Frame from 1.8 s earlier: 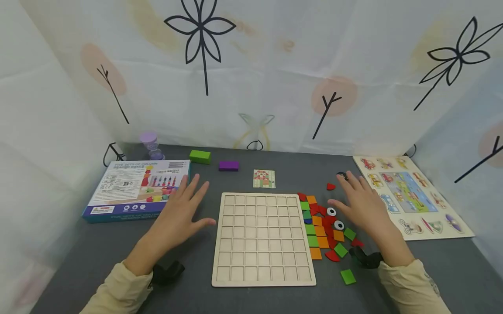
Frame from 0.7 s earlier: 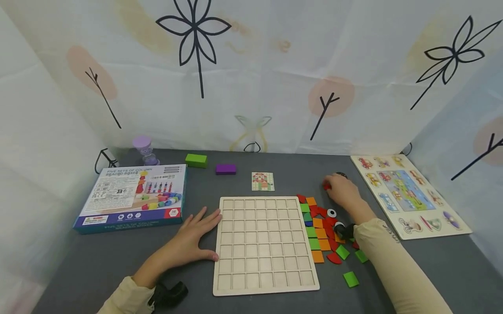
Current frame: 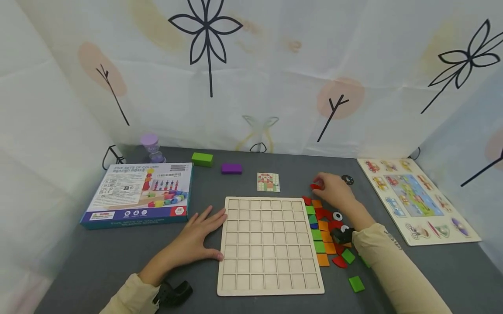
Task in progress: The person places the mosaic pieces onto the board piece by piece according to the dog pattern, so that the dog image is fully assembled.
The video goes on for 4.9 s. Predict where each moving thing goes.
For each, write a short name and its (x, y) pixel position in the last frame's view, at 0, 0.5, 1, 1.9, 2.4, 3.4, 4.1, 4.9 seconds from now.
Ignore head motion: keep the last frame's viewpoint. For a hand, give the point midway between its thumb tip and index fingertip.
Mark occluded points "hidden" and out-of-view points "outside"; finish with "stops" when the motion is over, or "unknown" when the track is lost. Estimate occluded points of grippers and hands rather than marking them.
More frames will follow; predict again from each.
red quarter-circle tile: (316, 187) (248, 199) (244, 205) stops
orange square tile: (317, 203) (317, 203) (317, 203) (317, 203) (317, 200) (253, 204) stops
right hand: (309, 188) (243, 203) (239, 209) (314, 200) (312, 201) (249, 207) (249, 207) (302, 200)

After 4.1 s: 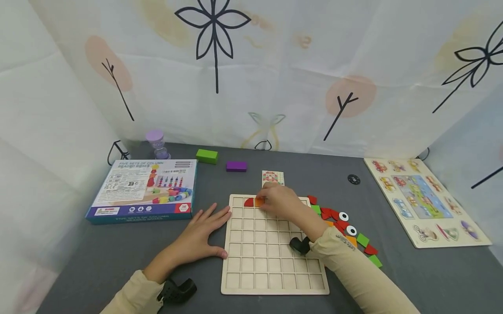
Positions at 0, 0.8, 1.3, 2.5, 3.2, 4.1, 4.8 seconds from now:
red quarter-circle tile: (313, 200) (312, 199) (313, 197) (288, 195) (269, 203) stops
right hand: (254, 205) (307, 199) (309, 202) (281, 200) (266, 207) (323, 206) (330, 213)

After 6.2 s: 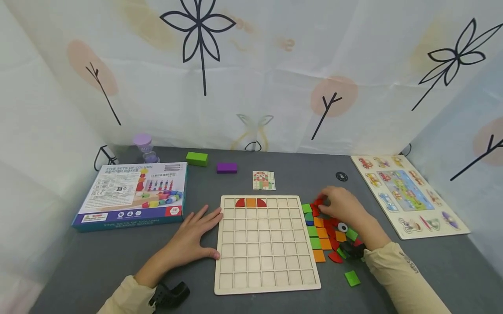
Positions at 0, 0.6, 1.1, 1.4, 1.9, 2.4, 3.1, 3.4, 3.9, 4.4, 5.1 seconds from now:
red quarter-circle tile: (319, 201) (234, 209) (229, 211) stops
green square tile: (307, 208) (307, 208) (307, 208) (307, 208) (306, 208) (306, 208) (291, 201) (244, 215) (227, 223) stops
right hand: (312, 206) (229, 211) (223, 214) (238, 205) (261, 203) (300, 210) (283, 205) (240, 217) (223, 226) (252, 216) (311, 209)

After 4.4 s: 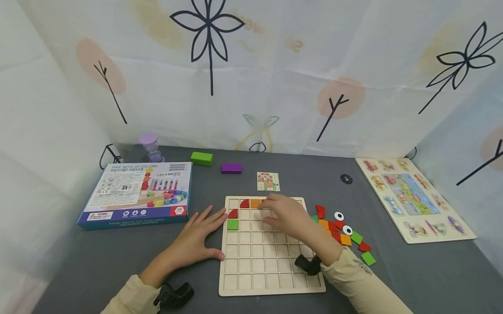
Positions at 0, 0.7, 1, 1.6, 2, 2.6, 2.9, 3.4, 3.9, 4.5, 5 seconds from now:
red quarter-circle tile: (320, 208) (320, 206) (320, 205) (245, 226) (231, 235) stops
right hand: (257, 217) (316, 211) (315, 210) (240, 229) (226, 239) (235, 234) (286, 218) (328, 209) (327, 214) (321, 218) (323, 217)

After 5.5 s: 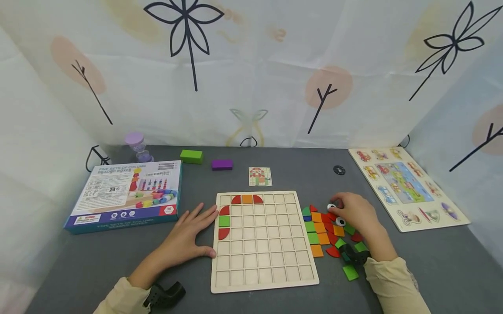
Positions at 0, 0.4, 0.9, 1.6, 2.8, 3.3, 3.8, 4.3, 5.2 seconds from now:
round white eye tile: (332, 208) (317, 199) (240, 206) (236, 210) stops
small red triangle tile: (314, 208) (314, 208) (314, 208) (314, 208) (311, 200) (250, 208) stops
right hand: (326, 208) (307, 202) (234, 209) (257, 205) (303, 205) (245, 210) (242, 214) (268, 205) (335, 221)

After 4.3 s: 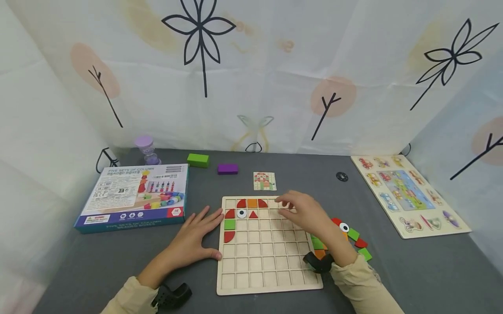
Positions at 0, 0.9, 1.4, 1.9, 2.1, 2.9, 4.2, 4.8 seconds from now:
round white eye tile: (344, 227) (345, 225) (344, 221) (277, 210) (265, 211) stops
right hand: (273, 208) (338, 226) (338, 225) (272, 214) (261, 213) (265, 212) (331, 215) (331, 221)

